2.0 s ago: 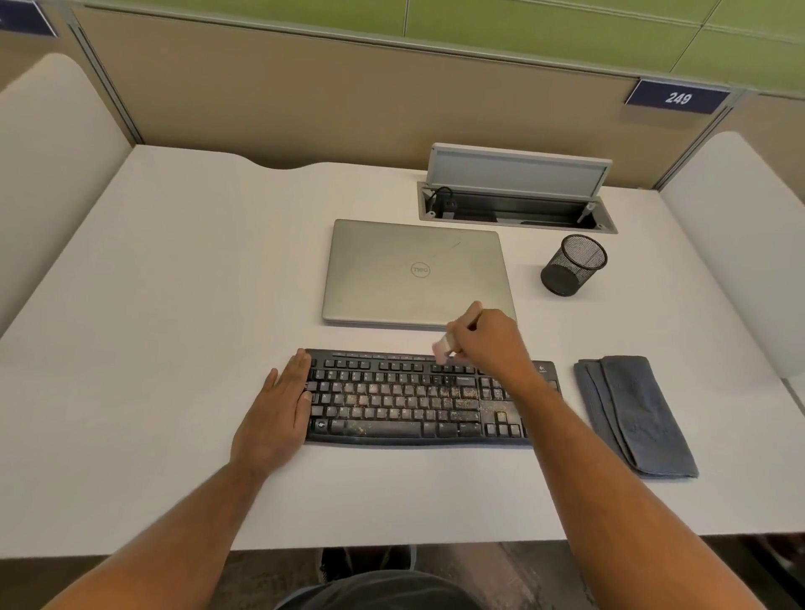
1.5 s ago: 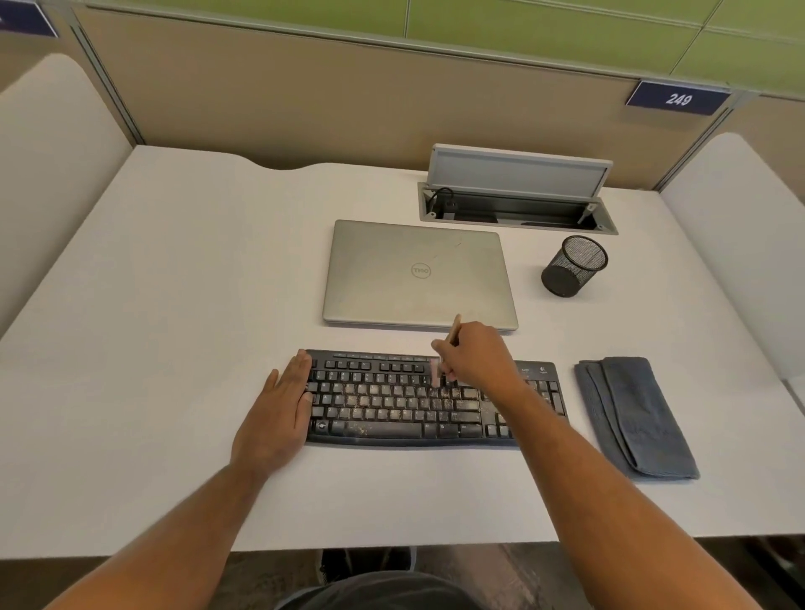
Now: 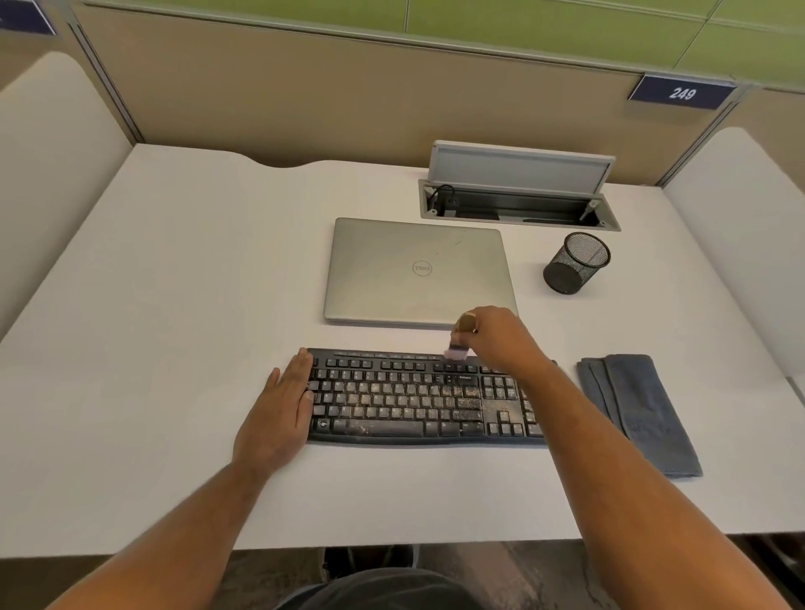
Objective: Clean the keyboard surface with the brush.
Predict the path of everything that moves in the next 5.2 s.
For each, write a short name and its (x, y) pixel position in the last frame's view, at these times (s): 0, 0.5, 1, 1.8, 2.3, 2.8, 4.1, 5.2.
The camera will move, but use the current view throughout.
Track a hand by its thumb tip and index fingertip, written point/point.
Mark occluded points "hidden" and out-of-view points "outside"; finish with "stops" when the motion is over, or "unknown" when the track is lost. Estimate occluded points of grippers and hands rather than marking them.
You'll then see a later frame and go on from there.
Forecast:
small wooden-handled brush with pink bristles: (460, 338) (453, 341) (466, 331) (475, 346) (483, 348) (444, 351) (407, 366) (332, 360)
right hand: (456, 337)/(456, 340) (449, 339)/(446, 343) (472, 312)/(475, 331) (483, 331)/(482, 357) (494, 332)/(490, 358) (445, 342)/(443, 358) (407, 356)/(410, 366) (340, 353)/(330, 373)

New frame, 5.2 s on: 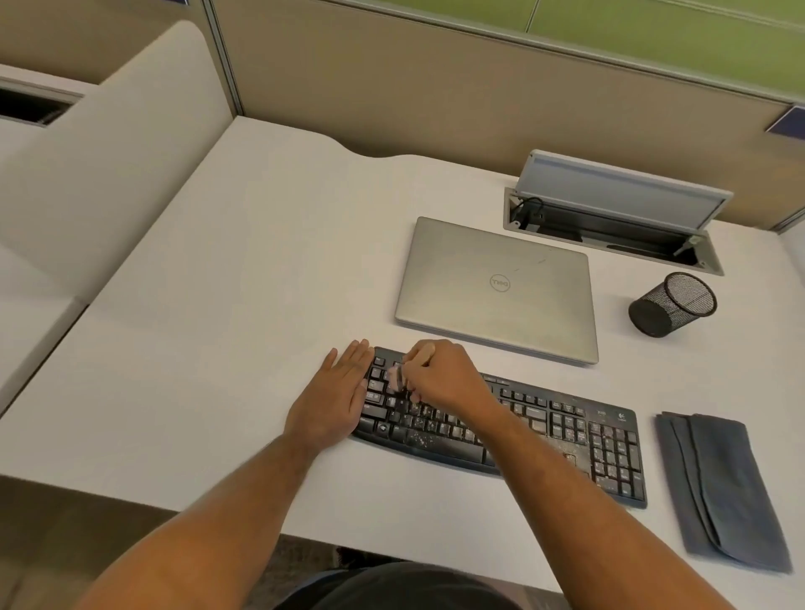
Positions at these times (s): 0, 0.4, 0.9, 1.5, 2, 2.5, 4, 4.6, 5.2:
small wooden-handled brush with pink bristles: (406, 367) (408, 379) (419, 358) (422, 365) (419, 369) (434, 364) (425, 365) (408, 365) (437, 366)
right hand: (415, 361)/(403, 380) (417, 371)/(408, 382) (417, 349)/(424, 365) (412, 353)/(421, 376) (409, 354)/(416, 368) (422, 352)/(433, 368) (415, 348)/(422, 361) (402, 362)/(408, 371) (430, 355)/(435, 372)

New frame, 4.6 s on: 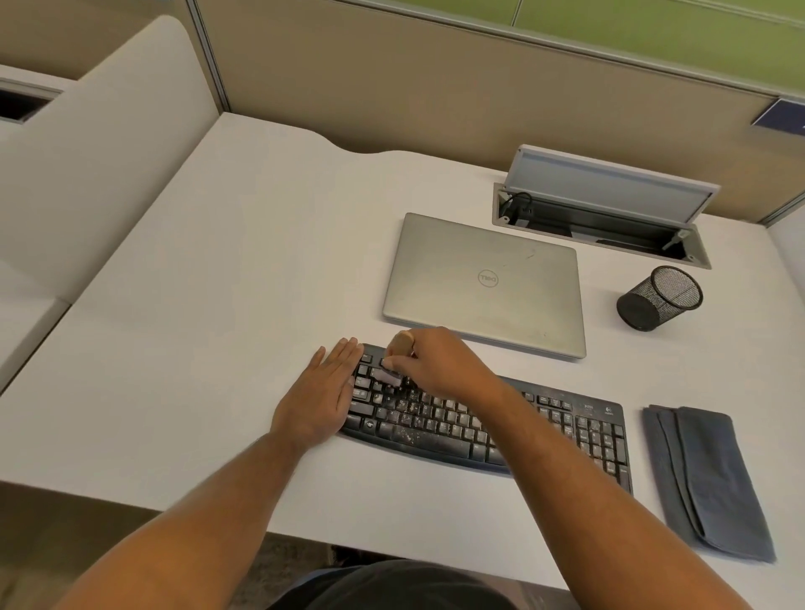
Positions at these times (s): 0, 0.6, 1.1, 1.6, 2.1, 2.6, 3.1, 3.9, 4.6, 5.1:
small wooden-handled brush with pink bristles: (394, 361) (422, 362) (428, 369) (435, 360) (448, 365) (443, 369) (446, 370) (446, 363) (437, 376) (444, 378)
left hand: (347, 377)/(358, 344) (348, 378)/(358, 345) (347, 377)/(357, 344) (348, 376)/(357, 344) (355, 383)/(365, 348) (360, 392)/(368, 354) stops
right hand: (387, 358)/(393, 367) (415, 351)/(420, 368) (416, 359)/(425, 374) (424, 351)/(433, 362) (441, 355)/(449, 366) (431, 363)/(438, 372) (440, 357)/(446, 367) (434, 354)/(445, 361) (430, 372)/(437, 378) (441, 374)/(444, 382)

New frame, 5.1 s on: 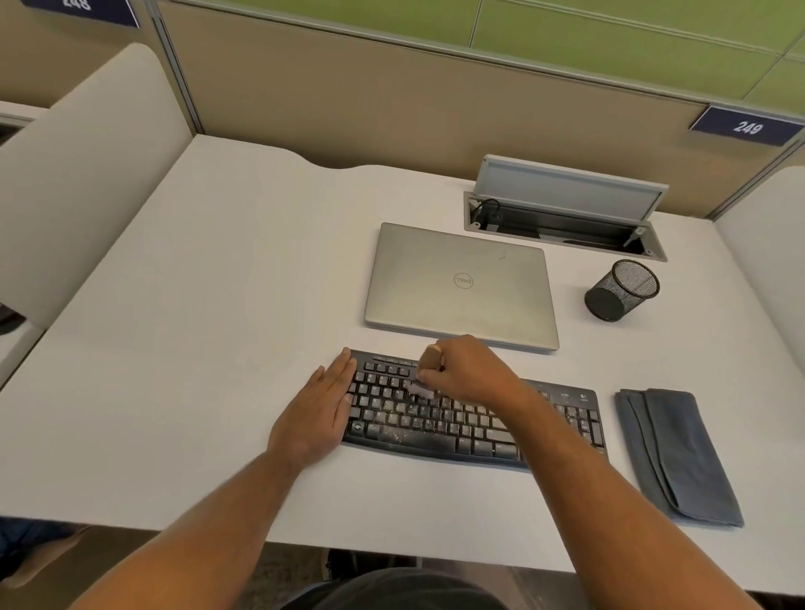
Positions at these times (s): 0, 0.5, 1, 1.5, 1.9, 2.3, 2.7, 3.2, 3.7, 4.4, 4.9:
small wooden-handled brush with pink bristles: (426, 375) (441, 361) (439, 370) (438, 376) (440, 374) (416, 375) (435, 376) (452, 369) stops
right hand: (423, 372)/(426, 379) (446, 354)/(439, 360) (449, 359)/(440, 381) (444, 370)/(438, 386) (446, 362)/(439, 379) (410, 373)/(410, 376) (429, 372)/(429, 376) (459, 359)/(449, 369) (455, 369)/(452, 387) (444, 366)/(447, 383) (441, 360)/(446, 375)

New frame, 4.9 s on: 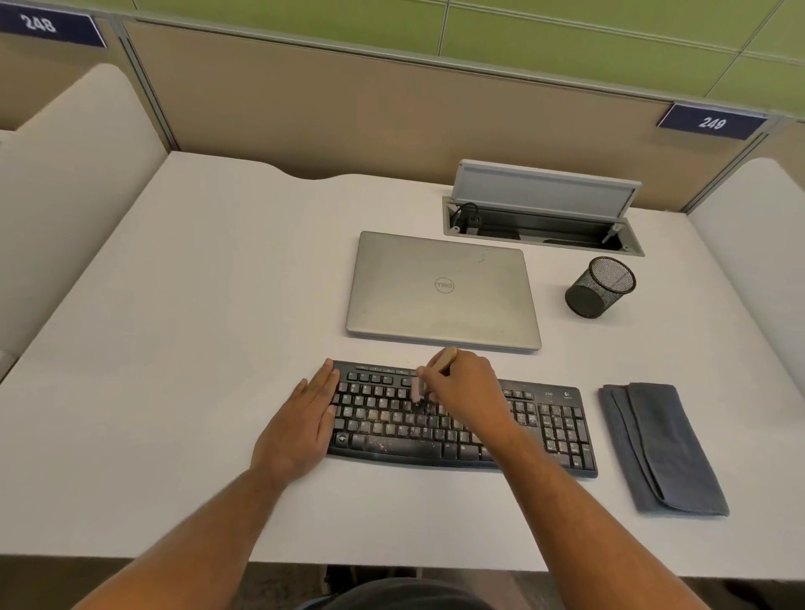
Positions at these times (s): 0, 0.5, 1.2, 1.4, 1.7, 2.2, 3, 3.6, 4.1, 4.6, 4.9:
small wooden-handled brush with pink bristles: (428, 377) (440, 378) (445, 379) (448, 371) (439, 382) (449, 387) (455, 385) (459, 372) (445, 376) (455, 385) (455, 384)
right hand: (422, 366)/(428, 381) (431, 369)/(436, 384) (437, 369)/(444, 389) (437, 361)/(446, 379) (431, 371)/(438, 391) (442, 383)/(444, 386) (456, 379)/(459, 391) (456, 363)/(462, 378) (438, 368)/(442, 381) (449, 376)/(458, 392) (445, 374)/(456, 388)

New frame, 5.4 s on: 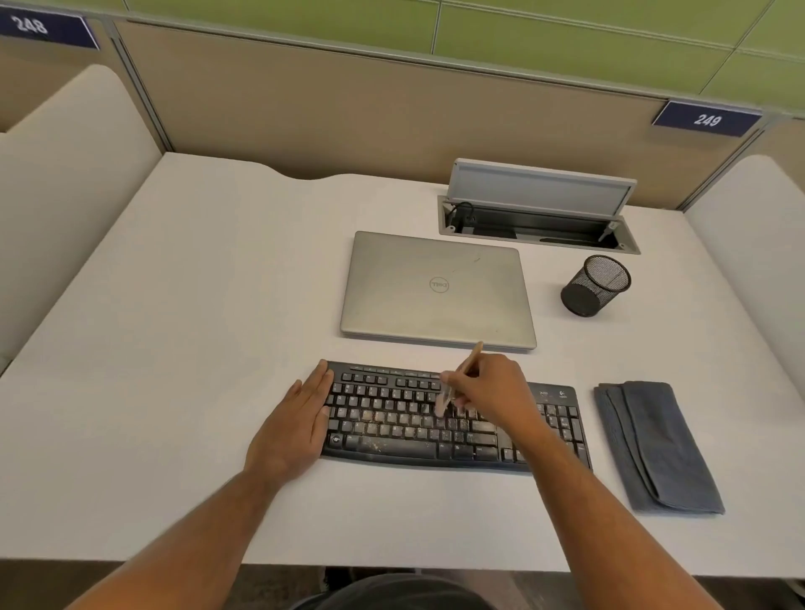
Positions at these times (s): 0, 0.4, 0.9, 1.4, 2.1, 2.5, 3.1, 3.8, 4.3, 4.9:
small wooden-handled brush with pink bristles: (455, 381) (461, 379) (463, 382) (439, 392) (472, 373) (478, 378) (480, 385) (486, 389) (468, 393) (483, 396)
right hand: (444, 373)/(455, 383) (451, 368)/(461, 379) (458, 370)/(467, 385) (435, 388)/(433, 394) (479, 359)/(472, 383) (493, 351)/(480, 390) (493, 368)/(486, 396) (498, 376)/(489, 395) (463, 392)/(460, 396) (479, 395)/(480, 402)

